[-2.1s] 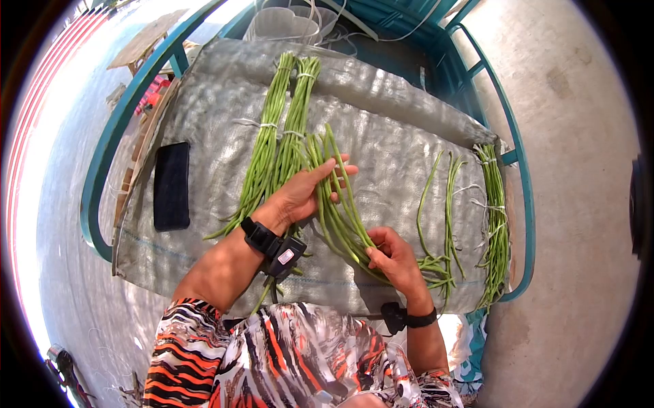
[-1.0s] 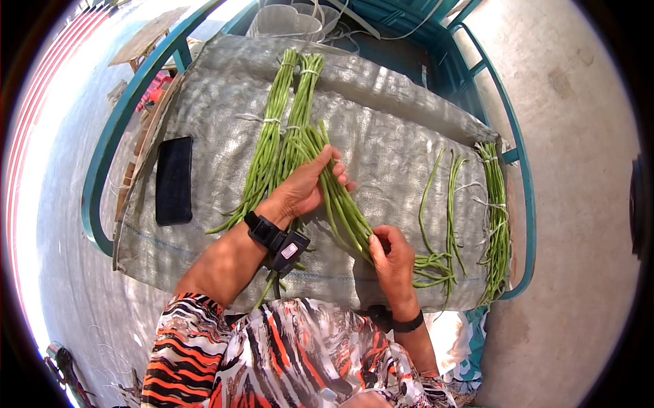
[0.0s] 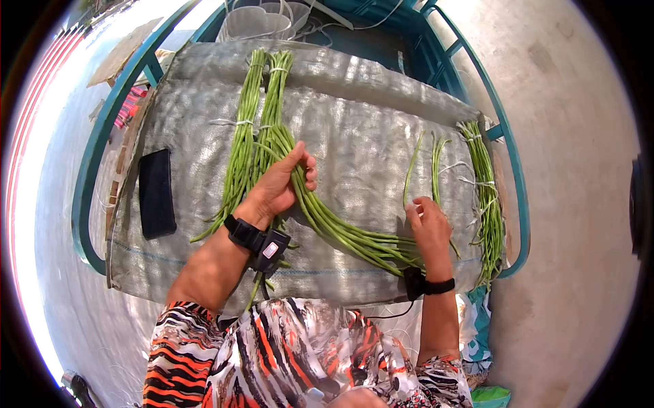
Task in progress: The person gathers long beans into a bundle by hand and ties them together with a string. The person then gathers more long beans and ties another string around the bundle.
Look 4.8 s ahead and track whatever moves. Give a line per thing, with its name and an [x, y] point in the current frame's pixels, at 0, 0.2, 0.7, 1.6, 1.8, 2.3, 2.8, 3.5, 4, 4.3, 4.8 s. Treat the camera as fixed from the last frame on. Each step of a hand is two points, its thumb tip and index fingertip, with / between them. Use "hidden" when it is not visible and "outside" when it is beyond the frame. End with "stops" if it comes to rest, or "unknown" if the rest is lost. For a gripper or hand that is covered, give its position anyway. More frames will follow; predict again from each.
bunch of long green beans: [329, 224] [326, 225] [328, 227] [319, 224] [316, 221] [314, 219] [315, 217] [316, 218] [315, 219] [315, 220] [323, 212]
single long green bean: [406, 192] [408, 189] [340, 207] [331, 201] [330, 200] [329, 200] [330, 200] hidden hidden hidden hidden
left hand: [300, 143]/[307, 157] [301, 145]/[313, 153] [307, 148]/[323, 152] [313, 154]/[322, 163] [313, 155]/[322, 163] [312, 155]/[321, 164] [312, 156]/[321, 161] [310, 157]/[324, 163] [314, 156]/[324, 161] [313, 159]/[319, 167] [299, 140]/[304, 157]
right hand: [412, 209]/[420, 209] [409, 195]/[410, 192] [352, 220]/[348, 206] [324, 153]/[329, 146] [306, 143]/[315, 139] [307, 134]/[309, 135] [309, 140]/[309, 145] [302, 140]/[308, 151] [306, 143]/[313, 144] [304, 146]/[312, 143] [316, 219]/[327, 187]

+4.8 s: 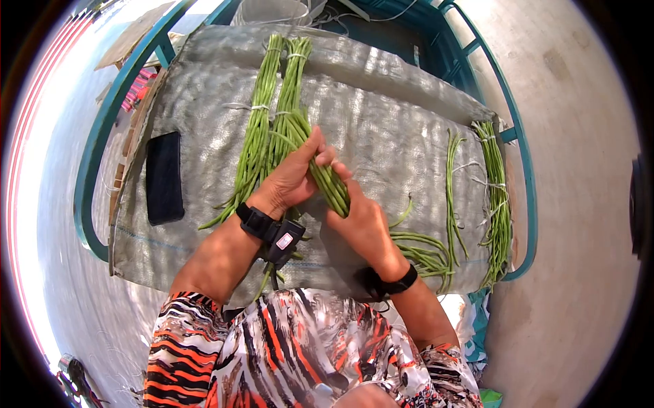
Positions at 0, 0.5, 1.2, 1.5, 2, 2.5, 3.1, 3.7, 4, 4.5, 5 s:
bunch of long green beans: [340, 204] [356, 215] [351, 216] [351, 216] [347, 214] [345, 210] [350, 212] [347, 212] [348, 213] [346, 211] [348, 207]
single long green bean: [449, 192] [449, 192] [452, 187] [447, 191] [416, 166] [353, 192] hidden hidden hidden hidden hidden
curved long green beans: [451, 203] [451, 203] [451, 203] [451, 203] [451, 203] [451, 203] [445, 184] [442, 189] [370, 188] [366, 198] [360, 206]
left hand: [319, 129]/[324, 146] [325, 138]/[331, 150] [325, 140]/[331, 152] [325, 140]/[332, 151] [329, 141]/[341, 143] [327, 142]/[339, 149] [324, 135]/[332, 147] [325, 138]/[337, 145] [329, 138]/[342, 135] [330, 142]/[342, 137] [326, 138]/[338, 139]
right hand: [331, 211]/[345, 178] [455, 262]/[458, 253] [452, 179]/[457, 183] [445, 178]/[451, 183] [414, 162]/[412, 165] [357, 199]/[360, 197] [442, 181]/[450, 183] [446, 171]/[442, 168] [372, 194]/[371, 185] [369, 205]/[371, 193] [358, 209]/[363, 198]

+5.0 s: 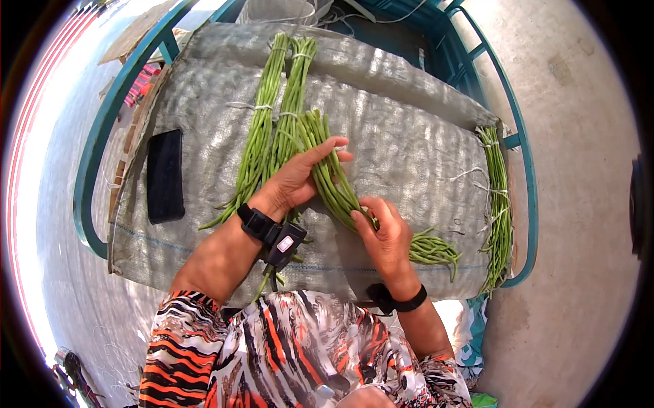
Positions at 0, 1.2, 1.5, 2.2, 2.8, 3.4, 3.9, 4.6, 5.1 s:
bunch of long green beans: [350, 211] [343, 209] [342, 209] [342, 211] [346, 216] [369, 235] [392, 265] [382, 246] [361, 243]
white plastic string: [494, 218] [494, 218] [494, 218] [494, 218] [494, 218] [494, 218] [500, 200] [388, 175] [376, 173]
left hand: [330, 141]/[342, 142] [329, 139]/[340, 144] [329, 139]/[343, 141] [340, 151]/[336, 167] [357, 159]/[356, 164] [368, 157]/[360, 170] [373, 181]/[363, 185] [384, 175]/[376, 163] [367, 175]/[358, 173]
right hand: [360, 213]/[365, 202] [354, 195]/[357, 190] [352, 194]/[355, 189] [319, 140]/[323, 143] [339, 113]/[343, 134] [405, 167]/[405, 153] [499, 197]/[498, 196] [380, 166]/[369, 169] [389, 176]/[384, 171]

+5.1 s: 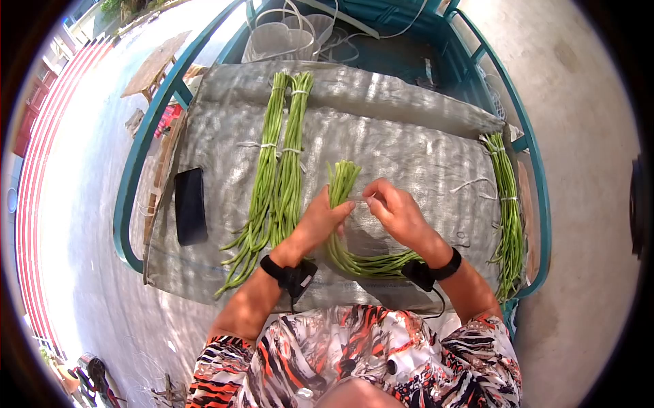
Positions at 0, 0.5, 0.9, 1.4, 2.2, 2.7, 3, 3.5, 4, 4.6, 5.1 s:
white plastic string: [358, 200] [314, 184] [313, 188] [323, 196] [341, 195] [337, 189] [340, 192] [330, 197] [327, 191] [330, 190] [332, 190]
left hand: [355, 201]/[348, 199] [358, 197]/[357, 201] [347, 198]/[354, 213] [333, 194]/[352, 211] [326, 186]/[321, 194] [331, 200]/[327, 183] [337, 197]/[338, 187] [327, 195]/[330, 189] [328, 195]/[329, 189] [325, 191]/[319, 189] [327, 200]/[321, 200]
right hand: [372, 201]/[369, 197] [348, 172]/[339, 164] [360, 151]/[342, 153] [331, 197]/[332, 201] [365, 196]/[365, 198] [355, 186]/[350, 196] [347, 183]/[342, 192] [346, 205]/[348, 204] [334, 186]/[331, 183] [336, 189]/[337, 186] [346, 179]/[349, 175]

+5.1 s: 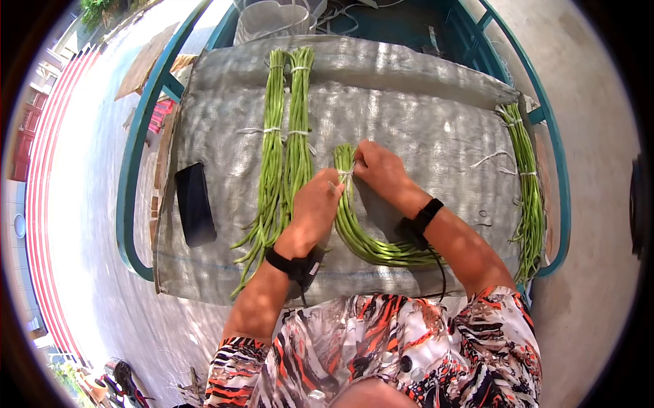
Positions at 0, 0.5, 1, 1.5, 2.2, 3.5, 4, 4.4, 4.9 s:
bunch of long green beans: [362, 245] [362, 245] [362, 245] [362, 245] [372, 252] [357, 265] [343, 278] stops
white plastic string: [494, 155] [494, 155] [465, 180] [431, 214] [424, 231] [419, 236] [374, 264] [374, 279] [359, 255]
left hand: [341, 185]/[335, 186] [353, 253]/[348, 245] [342, 255]/[337, 235] [369, 257]/[369, 247] [363, 253]/[374, 255] [350, 270]/[356, 269] [327, 284]/[333, 290] [372, 277]/[370, 270] [351, 269]/[345, 272]
right hand: [360, 160]/[363, 156] [468, 157]/[463, 147] [436, 199]/[436, 199] [381, 238]/[381, 233] [382, 250]/[386, 247] [364, 265]/[361, 263] [401, 262]/[398, 256] [369, 302]/[361, 284] [392, 270]/[386, 260]

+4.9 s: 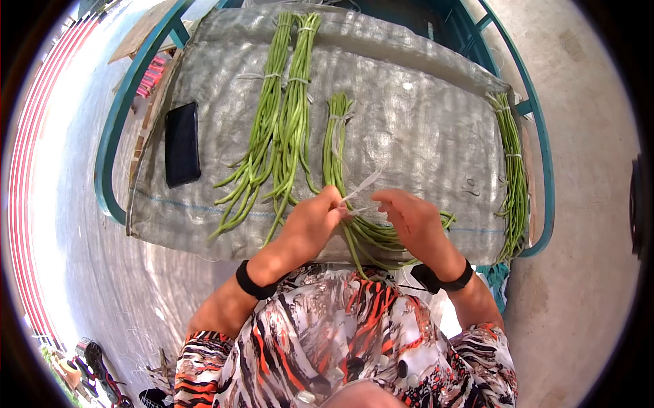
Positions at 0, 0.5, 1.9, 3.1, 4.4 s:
bunch of long green beans: [341, 199] [341, 199] [341, 199] [331, 204] [323, 153]
white plastic string: [338, 117] [338, 117] [338, 117] [338, 116] [372, 33]
white plastic string: [349, 200] [347, 202] [351, 215] [350, 214] [345, 128]
left hand: [343, 209]/[336, 213] [339, 208]/[338, 211] [345, 222]/[341, 217] [335, 212]/[324, 194] [336, 221]/[327, 150]
right hand: [387, 210]/[381, 197] [359, 223]/[359, 212] [359, 217]/[364, 212] [324, 155]/[350, 151] [368, 59]/[353, 65]

